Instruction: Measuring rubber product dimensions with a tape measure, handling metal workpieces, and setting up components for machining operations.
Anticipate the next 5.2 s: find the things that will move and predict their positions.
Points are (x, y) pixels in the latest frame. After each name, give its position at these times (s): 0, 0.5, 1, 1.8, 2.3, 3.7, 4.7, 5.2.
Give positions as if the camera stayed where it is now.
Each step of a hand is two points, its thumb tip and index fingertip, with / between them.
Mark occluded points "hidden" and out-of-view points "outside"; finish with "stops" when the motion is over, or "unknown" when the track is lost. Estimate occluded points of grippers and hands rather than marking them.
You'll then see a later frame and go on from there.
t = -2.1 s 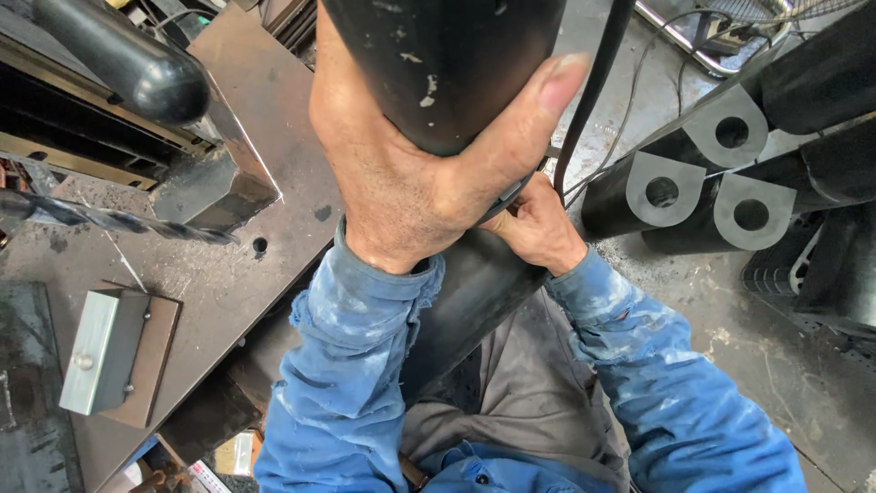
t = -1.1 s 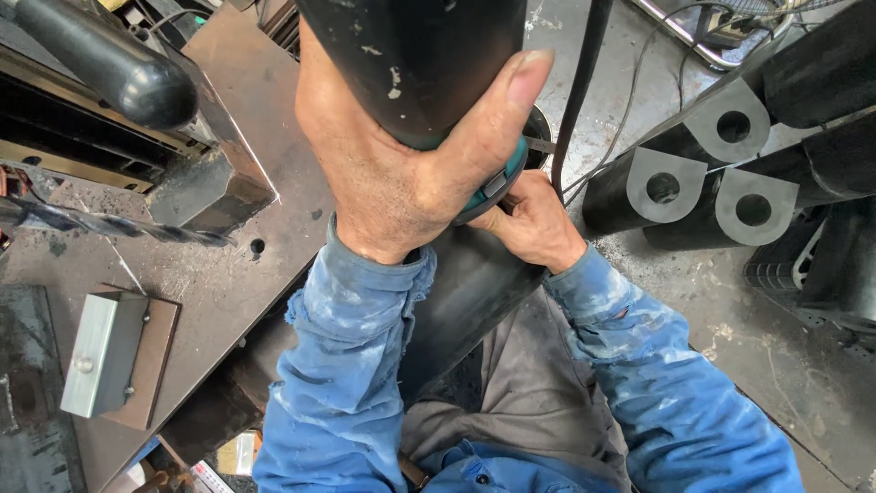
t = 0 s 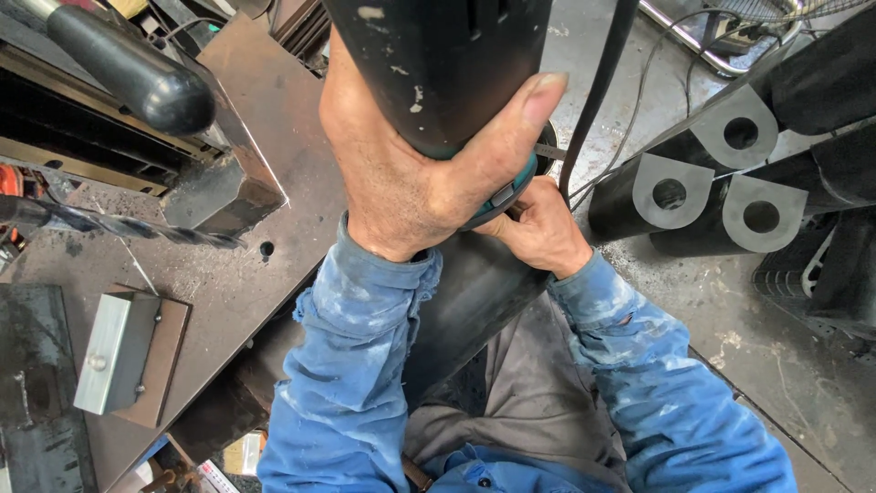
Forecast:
teal and black die grinder: (452, 103) (485, 89) (395, 177) (320, 209) (315, 221) (292, 226) (698, 197) (562, 137)
black rubber fender with drilled holes: (468, 304) (468, 304) (468, 304) (468, 304) (468, 304) (468, 304) (468, 304) (513, 266)
left hand: (543, 100)/(473, 41) (555, 96)/(454, 16) (344, 403)/(59, 338) (279, 342)/(114, 302) (274, 334)/(143, 312) (254, 317)/(135, 305) (679, 276)/(642, 150) (483, 296)/(458, 240)
right hand: (469, 225)/(470, 207) (464, 222)/(464, 205) (358, 292)/(344, 242) (351, 307)/(341, 284) (347, 310)/(335, 284) (344, 321)/(350, 302) (716, 239)/(682, 204) (568, 163)/(587, 164)

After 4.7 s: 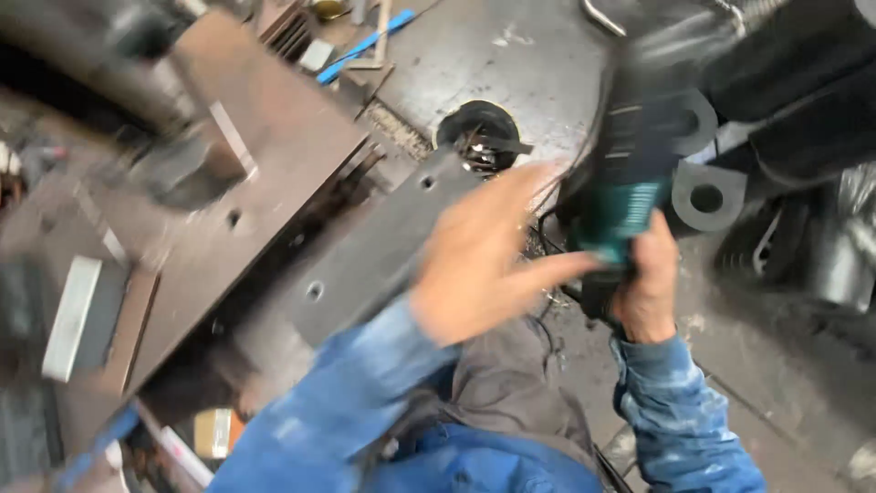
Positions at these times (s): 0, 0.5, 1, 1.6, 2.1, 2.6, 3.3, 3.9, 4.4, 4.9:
teal and black die grinder: (627, 199) (535, 134) (511, 106) (462, 108) stops
black rubber fender with drilled holes: (376, 246) (482, 257) (454, 247) (407, 230) (424, 253) (417, 275) (404, 314) (400, 317) (403, 310) (402, 306)
left hand: (593, 269)/(555, 159) (446, 302)/(419, 250) unknown
right hand: (646, 236)/(621, 206) (532, 174)/(552, 174) (501, 143)/(531, 120) (477, 185)/(460, 143) (456, 169)/(463, 160) unknown

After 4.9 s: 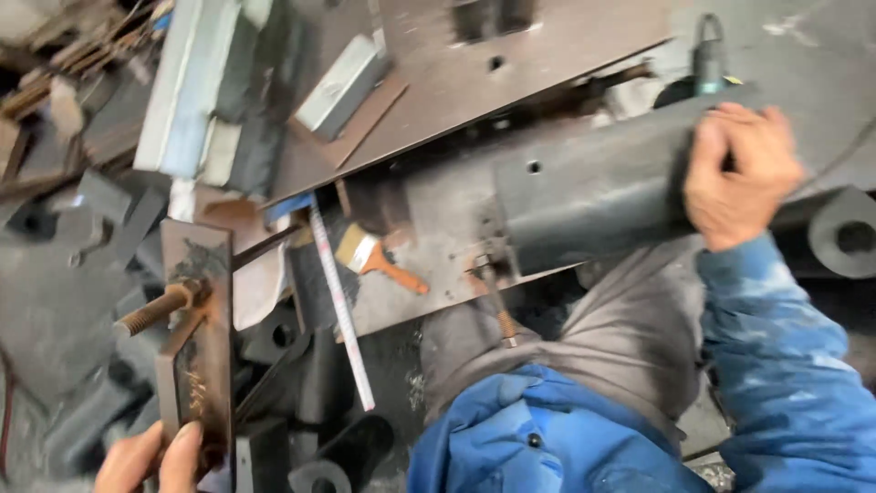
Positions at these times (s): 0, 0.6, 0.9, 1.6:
black rubber fender with drilled holes: (616, 189) (614, 176) (621, 173) (634, 169)
rusty steel jig with handle and pins: (196, 363) (675, 26) (693, 24) (665, 14)
left hand: (196, 436)/(189, 424) (651, 48)/(628, 20) (665, 17)/outside (632, 15)/(627, 2)
right hand: (711, 126)/(710, 123) (781, 111)/(802, 81) (782, 113)/(805, 86) (791, 111)/(805, 88)

